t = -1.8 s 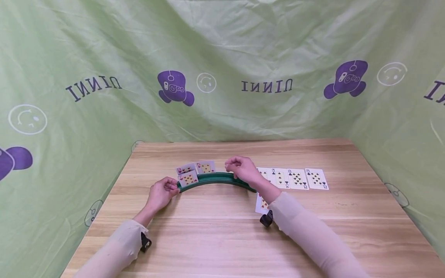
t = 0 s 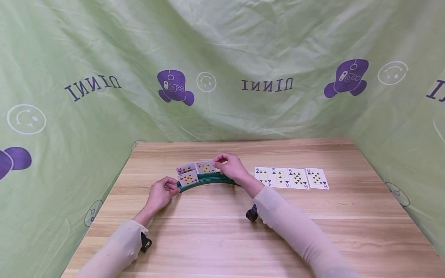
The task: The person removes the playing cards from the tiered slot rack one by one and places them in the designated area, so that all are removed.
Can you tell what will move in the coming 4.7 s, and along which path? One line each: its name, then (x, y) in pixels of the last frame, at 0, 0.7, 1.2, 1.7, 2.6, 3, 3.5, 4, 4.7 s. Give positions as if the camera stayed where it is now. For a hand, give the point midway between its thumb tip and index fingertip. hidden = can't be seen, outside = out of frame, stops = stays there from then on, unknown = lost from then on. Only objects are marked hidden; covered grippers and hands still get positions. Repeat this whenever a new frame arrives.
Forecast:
five of diamonds playing card: (206, 168) (210, 165) (216, 168) (224, 169) (239, 175) (249, 179) (260, 182) (271, 188) (284, 195)
right hand: (213, 164) (218, 160) (224, 161) (231, 162) (248, 167) (258, 170) (269, 174) (281, 179) (293, 185)

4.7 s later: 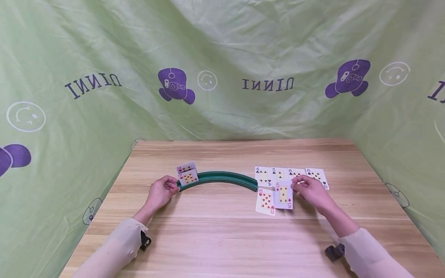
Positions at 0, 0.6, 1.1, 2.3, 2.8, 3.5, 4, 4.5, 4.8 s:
right hand: (293, 185) (295, 190) (295, 189) (278, 183) (264, 182) (249, 182) (243, 182) (236, 182) (230, 179)

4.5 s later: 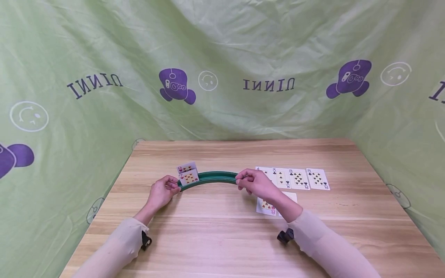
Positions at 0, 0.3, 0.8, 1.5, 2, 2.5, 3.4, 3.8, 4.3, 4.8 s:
seven of hearts playing card: (190, 178) (190, 178) (190, 178) (190, 178) (190, 178) (190, 178) (190, 177) (190, 177) (194, 181) (203, 181)
right hand: (237, 182) (230, 179) (220, 176) (209, 174) (203, 173) (198, 171) (196, 172) (197, 170) (200, 173) (208, 173)

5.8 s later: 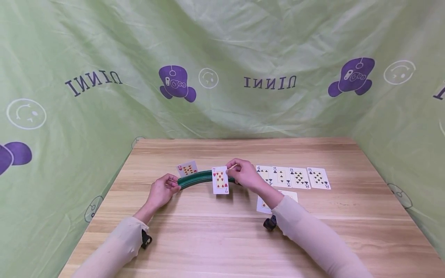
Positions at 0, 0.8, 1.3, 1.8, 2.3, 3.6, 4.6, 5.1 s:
seven of hearts playing card: (220, 180) (238, 180) (248, 181) (261, 181) (272, 184) (296, 191) (308, 202) (307, 201)
right hand: (226, 171) (244, 172) (256, 172) (271, 173) (283, 175) (307, 181) (317, 191) (318, 191)

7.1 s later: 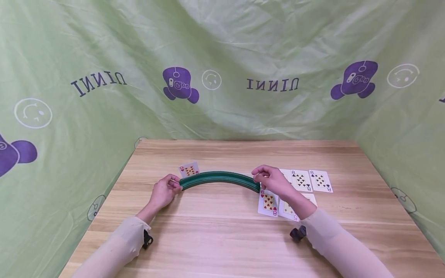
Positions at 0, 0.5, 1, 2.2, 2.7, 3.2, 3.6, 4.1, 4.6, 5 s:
nine of hearts playing card: (190, 170) (190, 170) (190, 170) (190, 170) (190, 170) (190, 170) (190, 170) (193, 168) (199, 168) (206, 170)
right hand: (255, 177) (241, 170) (230, 167) (209, 166) (202, 165) (197, 164) (196, 166) (198, 162) (204, 160) (211, 161)

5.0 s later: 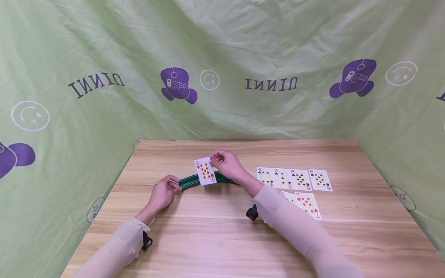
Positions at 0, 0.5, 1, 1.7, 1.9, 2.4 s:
nine of hearts playing card: (205, 171) (215, 172) (225, 175) (242, 176) (247, 178) (258, 179)
right hand: (210, 162) (220, 162) (230, 164) (248, 165) (253, 166) (265, 167)

